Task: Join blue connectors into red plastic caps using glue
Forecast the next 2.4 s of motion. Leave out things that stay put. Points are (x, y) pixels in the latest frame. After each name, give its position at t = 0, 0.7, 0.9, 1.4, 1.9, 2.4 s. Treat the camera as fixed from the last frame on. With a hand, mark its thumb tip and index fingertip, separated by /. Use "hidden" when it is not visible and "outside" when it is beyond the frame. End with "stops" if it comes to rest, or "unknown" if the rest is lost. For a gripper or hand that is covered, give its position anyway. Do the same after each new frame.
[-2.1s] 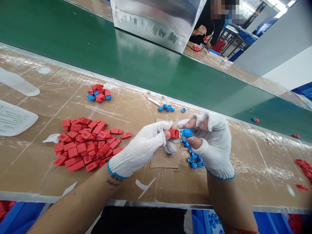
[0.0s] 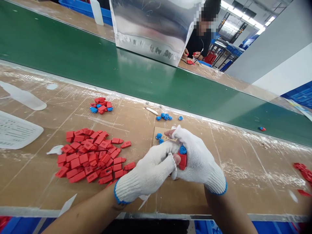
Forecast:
red plastic cap: (182, 161) (213, 154) (214, 152) (206, 147) (204, 151) (201, 143)
blue connector: (183, 150) (214, 143) (213, 142) (207, 141) (203, 143) (198, 138)
right hand: (167, 159)/(172, 148) (192, 148)/(202, 147) (193, 147)/(201, 146) (192, 145)/(193, 133) (182, 150)/(196, 144) (189, 144)/(188, 137)

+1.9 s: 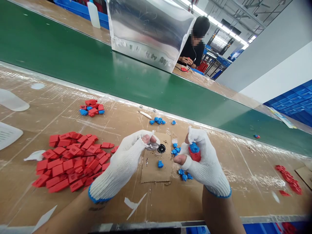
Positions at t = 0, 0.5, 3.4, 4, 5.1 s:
red plastic cap: (195, 155) (193, 147) (199, 131) stops
blue connector: (194, 148) (190, 142) (198, 129) stops
left hand: (150, 134)/(153, 142) (152, 135)/(156, 144) (112, 141)/(117, 128) unknown
right hand: (172, 155)/(186, 148) (179, 149)/(178, 142) (204, 115)/(206, 111) (194, 173)/(192, 173) (172, 145)/(170, 143)

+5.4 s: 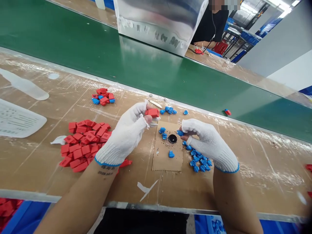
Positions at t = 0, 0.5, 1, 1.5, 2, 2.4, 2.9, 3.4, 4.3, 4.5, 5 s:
red plastic cap: (153, 113) (144, 108) (144, 107) (141, 107) (141, 107) (141, 108) (142, 108) (142, 109) (168, 133) (170, 136) (172, 136)
blue connector: (180, 133) (173, 138) (171, 139) (171, 139) (173, 138) (179, 136) (179, 135) (182, 134) (195, 127) (197, 133) (186, 138)
left hand: (155, 114)/(151, 111) (144, 100)/(138, 113) (142, 101)/(137, 115) (139, 99)/(136, 111) (137, 99)/(137, 110) (137, 103)/(136, 109) (139, 104)/(137, 108) (140, 105)/(136, 110) (176, 143)/(168, 128) (178, 147)/(170, 134) (179, 142)/(172, 135)
right hand: (185, 135)/(182, 135) (180, 137)/(171, 138) (181, 141)/(166, 138) (181, 141)/(167, 137) (182, 141)/(171, 135) (183, 138)/(181, 133) (183, 138)/(179, 128) (185, 137)/(187, 137) (194, 134)/(203, 126) (191, 140)/(204, 134) (186, 142)/(194, 151)

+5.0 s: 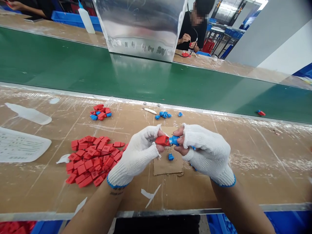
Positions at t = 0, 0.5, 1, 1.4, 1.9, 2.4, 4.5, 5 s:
red plastic cap: (162, 140) (160, 142) (161, 142) (165, 144) (178, 159) (178, 162) (180, 159) (177, 160)
blue connector: (174, 140) (170, 143) (167, 142) (172, 143) (176, 150) (177, 153) (172, 154) (167, 159)
left hand: (169, 144)/(164, 139) (155, 132)/(161, 151) (161, 133)/(164, 149) (166, 140)/(167, 154) (186, 160)/(174, 167) (184, 156)/(167, 183) (173, 169)/(176, 149) (174, 161)/(173, 159)
right hand: (174, 144)/(181, 151) (169, 147)/(174, 154) (170, 147)/(170, 157) (174, 144)/(178, 156) (156, 172)/(161, 149) (148, 194)/(171, 163) (184, 145)/(163, 148) (186, 134)/(165, 162)

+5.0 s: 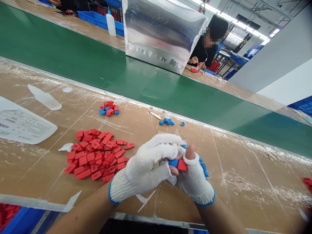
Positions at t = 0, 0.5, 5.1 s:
red plastic cap: (182, 165) (183, 175) (226, 129)
blue connector: (174, 163) (174, 170) (224, 127)
left hand: (178, 166)/(179, 164) (182, 178)/(178, 169) (125, 162)/(138, 166)

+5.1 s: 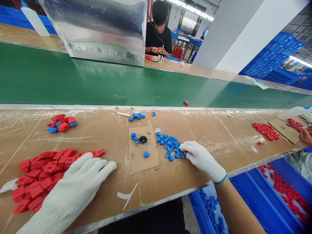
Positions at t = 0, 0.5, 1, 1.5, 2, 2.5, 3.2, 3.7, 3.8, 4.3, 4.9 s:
red plastic cap: hidden (96, 118) (103, 127) (106, 126) (103, 125) (103, 125) (122, 136) (125, 142) (125, 143) (126, 146) (125, 143)
blue connector: hidden (155, 135) (143, 137) (141, 138) (141, 139) (144, 139) (147, 125) (136, 137) (135, 138) (129, 141) (131, 141)
left hand: (90, 171)/(110, 168) (97, 117)/(89, 117) (107, 127)/(98, 128) (109, 125)/(100, 127) (106, 127)/(101, 124) (109, 125)/(103, 126) (127, 136)/(124, 136) (127, 142)/(127, 142) (128, 143)/(127, 143) (121, 136)/(129, 154) (128, 138)/(133, 152)
right hand: (188, 153)/(181, 154) (161, 134)/(155, 136) (151, 134)/(141, 138) (147, 136)/(139, 140) (145, 136)/(140, 141) (149, 137)/(142, 142) (145, 127)/(146, 124) (134, 142)/(136, 142) (134, 142)/(136, 143) (129, 143)/(132, 145) (136, 138)/(132, 144)

